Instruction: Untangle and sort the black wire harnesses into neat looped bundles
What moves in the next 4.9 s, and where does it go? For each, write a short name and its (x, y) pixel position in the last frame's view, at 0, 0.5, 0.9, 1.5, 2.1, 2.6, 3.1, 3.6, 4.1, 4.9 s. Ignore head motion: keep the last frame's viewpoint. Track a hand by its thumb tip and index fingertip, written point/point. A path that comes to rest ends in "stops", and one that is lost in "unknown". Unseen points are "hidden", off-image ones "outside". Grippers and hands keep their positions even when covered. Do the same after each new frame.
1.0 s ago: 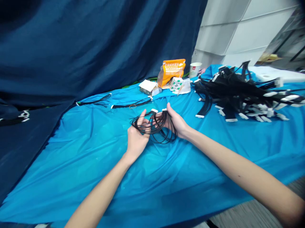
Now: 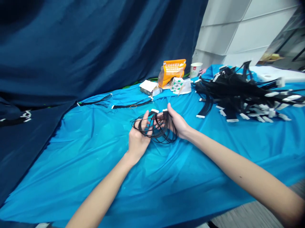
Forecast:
left hand: (151, 127)/(149, 111) (151, 128)/(148, 112) (150, 126)/(149, 113) (147, 125)/(148, 112) (149, 127)/(144, 113) (152, 122)/(151, 120) (160, 130)/(148, 115) (155, 124)/(151, 127) (154, 123)/(151, 128) (148, 127)/(156, 123)
right hand: (167, 104)/(153, 114) (166, 105)/(152, 116) (166, 105)/(152, 115) (166, 105)/(153, 118) (167, 103)/(154, 119) (172, 101)/(156, 113) stops

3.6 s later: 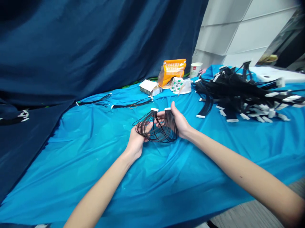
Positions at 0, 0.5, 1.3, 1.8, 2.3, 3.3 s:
left hand: (155, 124)/(151, 127) (155, 123)/(151, 128) (148, 127)/(157, 123) (150, 126)/(150, 116) (151, 129)/(152, 117) (150, 128)/(147, 114)

